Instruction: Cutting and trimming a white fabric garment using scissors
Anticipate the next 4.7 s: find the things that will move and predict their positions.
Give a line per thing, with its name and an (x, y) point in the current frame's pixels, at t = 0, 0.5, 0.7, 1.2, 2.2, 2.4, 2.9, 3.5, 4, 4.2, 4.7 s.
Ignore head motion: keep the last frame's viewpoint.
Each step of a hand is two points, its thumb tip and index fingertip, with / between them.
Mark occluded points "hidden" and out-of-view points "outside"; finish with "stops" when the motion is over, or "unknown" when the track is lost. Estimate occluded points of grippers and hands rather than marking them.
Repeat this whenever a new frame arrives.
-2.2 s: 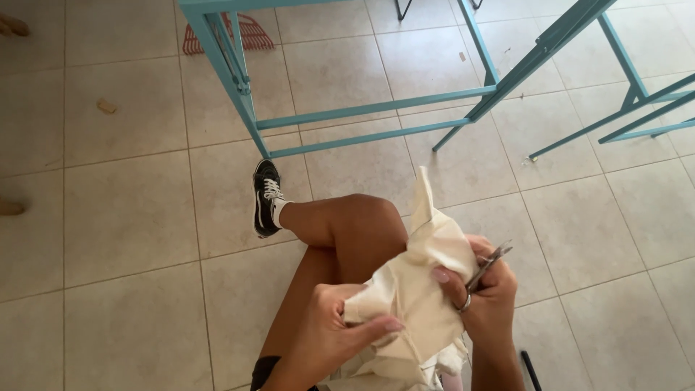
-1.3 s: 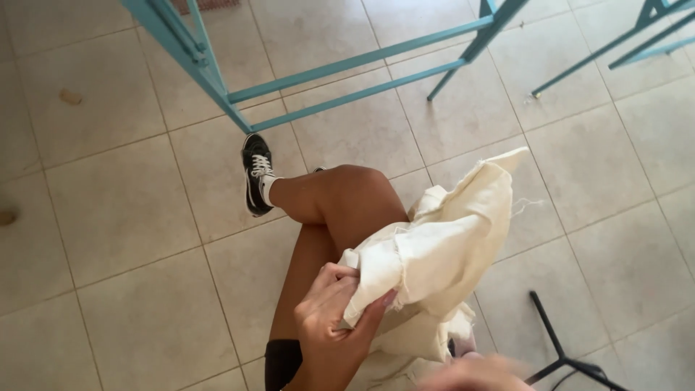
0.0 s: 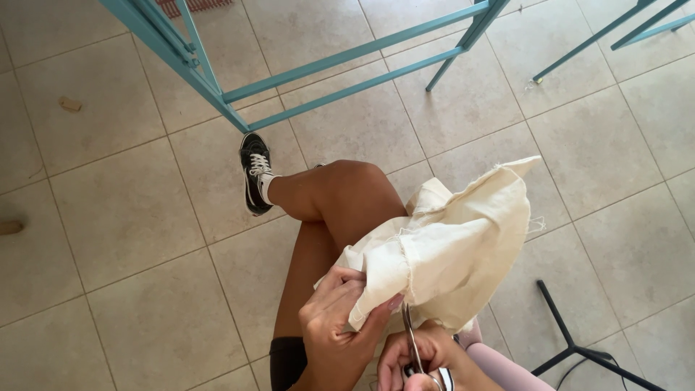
white fabric garment: (445, 261) (446, 264) (447, 263) (452, 267) (452, 268) (452, 270) (440, 266) (429, 262) (443, 269) stops
small metal scissors: (414, 348) (417, 346) (417, 348) (417, 350) (423, 344) (485, 368) (474, 318) (463, 319) (432, 355) stops
left hand: (396, 291)/(368, 312) (400, 295)/(376, 309) (400, 294)/(376, 324) (406, 301)/(378, 331) (412, 305)/(377, 334) (404, 303)/(399, 301) (402, 302)/(407, 311) (405, 295)/(404, 291) (419, 309)/(392, 306) (424, 314)/(393, 315) (422, 311)/(392, 322)
right hand: (410, 381)/(385, 389) (421, 381)/(392, 389) (399, 381)/(381, 384) (380, 374)/(393, 367) (384, 363)/(402, 371) (425, 370)/(438, 354) (430, 307)/(436, 318) (429, 311)/(441, 309) outside/(408, 389) (403, 389)/(407, 386) outside/(397, 390)

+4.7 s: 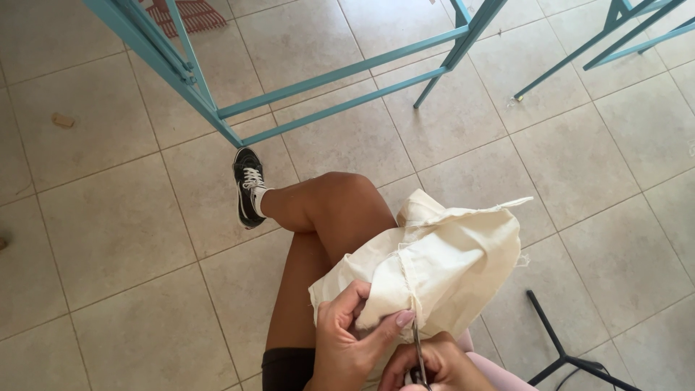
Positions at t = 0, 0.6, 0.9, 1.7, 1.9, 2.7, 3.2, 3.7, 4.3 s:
white fabric garment: (429, 272) (428, 272) (426, 273) (409, 285) (409, 290) (383, 274) (390, 274) (381, 276) (386, 263)
small metal scissors: (419, 356) (424, 350) (461, 364) (448, 343) (474, 337) (446, 312) (471, 272) (435, 236) (424, 346)
left hand: (410, 311)/(381, 322) (414, 317)/(381, 329) (411, 314)/(386, 322) (375, 302)/(371, 281) (384, 296)/(362, 295) (362, 306)/(363, 287) (380, 285)/(381, 260) (390, 282)/(377, 248) (398, 281)/(377, 254)
right hand: (392, 390)/outside (389, 375)/(398, 379) (414, 368)/(425, 353) (416, 317)/(424, 318) (431, 303)/(437, 282) (442, 292)/(428, 293) (461, 262)/(450, 262) (432, 250)/(422, 218) (395, 379)/(396, 352)

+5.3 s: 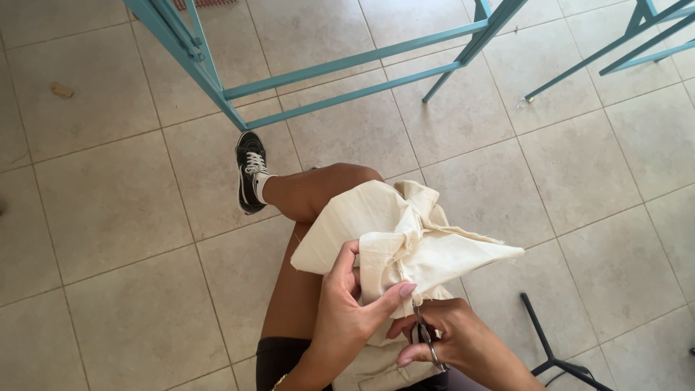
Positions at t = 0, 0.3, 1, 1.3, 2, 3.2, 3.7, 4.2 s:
white fabric garment: (396, 261) (396, 260) (396, 260) (395, 261) (391, 270) (397, 267) (380, 271) (380, 263)
small metal scissors: (425, 335) (424, 332) (424, 329) (450, 307) (438, 325) (460, 267) (439, 223) (449, 246)
left hand: (412, 284)/(390, 254) (414, 287)/(392, 258) (416, 290)/(391, 258) (419, 299)/(393, 255) (360, 288)/(360, 254) (363, 248)/(355, 243) (327, 255)/(332, 240) (306, 240)/(281, 244)
right hand: (396, 366)/(397, 341) (398, 368)/(403, 339) (395, 359)/(403, 334) (416, 315)/(437, 294) (399, 306)/(416, 308) (423, 262)/(426, 271) (407, 212)/(409, 219) (411, 234)/(417, 243)

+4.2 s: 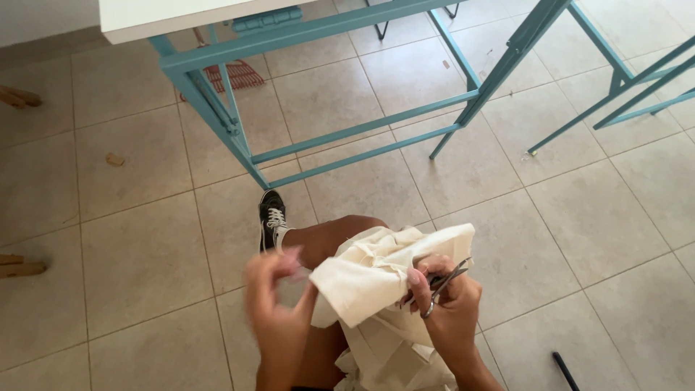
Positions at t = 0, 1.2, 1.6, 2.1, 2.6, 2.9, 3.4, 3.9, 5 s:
white fabric garment: (386, 299) (420, 322) outside outside (469, 267) (474, 275) (463, 300) (480, 286) (446, 279)
small metal scissors: (445, 282) (487, 342) outside outside (542, 299) (541, 318) (540, 344) (587, 351) hidden
left hand: (320, 277)/(300, 281) (408, 289)/(393, 270) (455, 390)/(445, 358) (473, 380)/(443, 357) (436, 286)/(410, 274) (460, 272)/(449, 247) (394, 296)/(386, 286) (444, 306)/(429, 272) (449, 313)/(433, 282)
right hand: (411, 272)/(418, 281) (448, 319)/(456, 320) (508, 386)/(526, 388) outside (485, 296)/(509, 259) (517, 268)/(506, 246) (515, 336)/(523, 336) (547, 340)/(557, 337) (479, 329)/(483, 304)

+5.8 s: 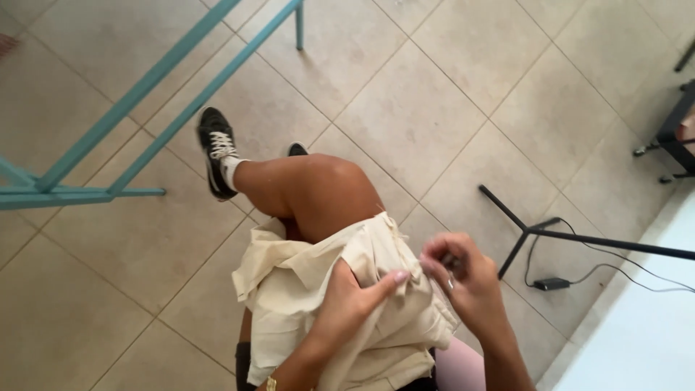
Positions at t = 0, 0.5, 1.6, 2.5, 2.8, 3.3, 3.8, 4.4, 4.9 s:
white fabric garment: (342, 299) (339, 280) (337, 286) (338, 290) (338, 288) (347, 299) (348, 299) (343, 299) (340, 301)
small metal scissors: (451, 269) (419, 315) (424, 311) (425, 313) (428, 326) (462, 296) (471, 362) (417, 321) (416, 320)
left hand: (409, 269)/(409, 266) (418, 266)/(399, 296) (409, 281)/(406, 274) (411, 285)/(407, 287) (407, 278)/(402, 261) (395, 282)/(387, 270) (404, 275)/(400, 271) (404, 282)/(399, 275) (406, 287)/(399, 283)
right hand: (422, 264)/(431, 254) (398, 345)/(401, 324) (397, 331)/(410, 320) (399, 335)/(417, 326) (401, 345)/(404, 317) (430, 280)/(439, 278) (429, 384)/(432, 357) (395, 354)/(401, 351) (386, 343)/(400, 340)

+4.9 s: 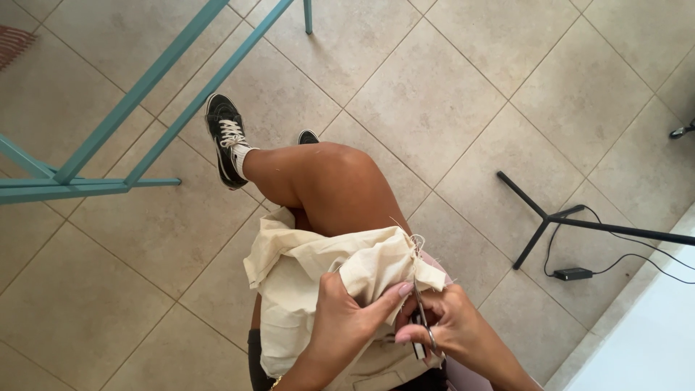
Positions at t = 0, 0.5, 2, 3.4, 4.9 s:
white fabric garment: (342, 295) (341, 296) (353, 307) (352, 307) (358, 307)
small metal scissors: (422, 315) (423, 310) (494, 299) (419, 325) (481, 294)
left hand: (410, 282)/(404, 277) (409, 283)/(401, 276) (380, 301)/(374, 278) (409, 294)/(385, 319) (381, 303)/(358, 267)
right hand: (390, 338)/(405, 335) (405, 342)/(406, 336) (442, 290)/(450, 286) (407, 355)/(396, 355) (432, 290)/(435, 295)

